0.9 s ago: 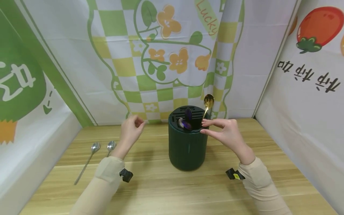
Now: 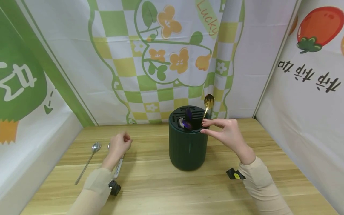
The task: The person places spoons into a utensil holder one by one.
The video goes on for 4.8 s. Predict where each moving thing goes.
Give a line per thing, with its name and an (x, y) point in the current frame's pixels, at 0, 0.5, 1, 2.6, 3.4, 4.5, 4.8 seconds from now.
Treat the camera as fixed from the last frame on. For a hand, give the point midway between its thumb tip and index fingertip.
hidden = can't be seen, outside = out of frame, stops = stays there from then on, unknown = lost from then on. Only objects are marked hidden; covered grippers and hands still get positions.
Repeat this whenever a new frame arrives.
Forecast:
spoon with white handle: (120, 161) (120, 161) (123, 160) (125, 160) (127, 159) (135, 145) (138, 141)
left hand: (127, 139) (123, 148) (121, 155) (120, 156) (121, 157) (129, 145) (133, 140)

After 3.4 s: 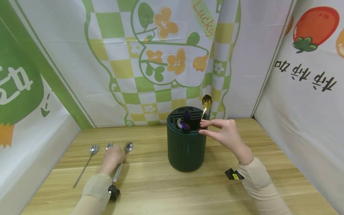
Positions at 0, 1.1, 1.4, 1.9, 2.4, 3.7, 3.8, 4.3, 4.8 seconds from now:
spoon with white handle: (122, 162) (130, 149) (132, 144) (137, 136) (143, 129) (153, 116) (154, 115) (162, 107) (166, 104)
left hand: (119, 159) (127, 146) (131, 141) (136, 134) (140, 128) (152, 116) (153, 114) (159, 107) (164, 104)

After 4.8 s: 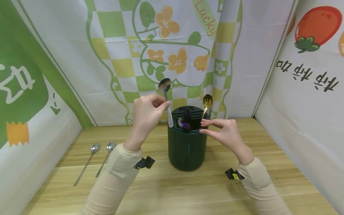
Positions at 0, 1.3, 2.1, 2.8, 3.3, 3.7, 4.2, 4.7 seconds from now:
spoon with white handle: (167, 103) (178, 108) (178, 114) (180, 117) hidden hidden hidden hidden
left hand: (165, 103) (175, 107) (174, 114) (173, 118) (153, 115) (141, 122) (129, 129) (119, 138)

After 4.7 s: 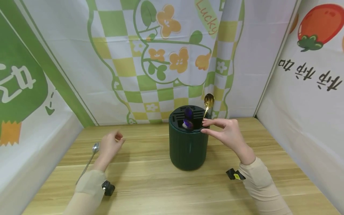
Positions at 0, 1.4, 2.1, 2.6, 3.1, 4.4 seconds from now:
small silver spoon: hidden (107, 158) (106, 159) (107, 159) hidden (115, 156)
left hand: (120, 137) (105, 156) (104, 153) (105, 152) unknown

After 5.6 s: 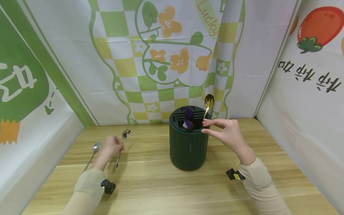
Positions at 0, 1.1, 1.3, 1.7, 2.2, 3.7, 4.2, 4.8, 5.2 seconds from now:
small silver spoon: (121, 148) (129, 139) (131, 137) (135, 132) (140, 127) (153, 111) (158, 105) (164, 100) (170, 98)
left hand: (120, 145) (127, 136) (130, 133) (134, 129) (138, 124) (151, 110) (155, 105) (162, 99) (167, 98)

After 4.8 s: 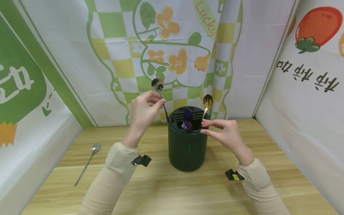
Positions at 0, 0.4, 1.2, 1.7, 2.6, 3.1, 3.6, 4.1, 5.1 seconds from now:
small silver spoon: (162, 100) (168, 99) (176, 103) (177, 108) (178, 111) (181, 123) stops
left hand: (160, 100) (165, 98) (172, 102) (174, 106) (175, 111) (163, 108) (142, 113) (128, 120) (106, 137)

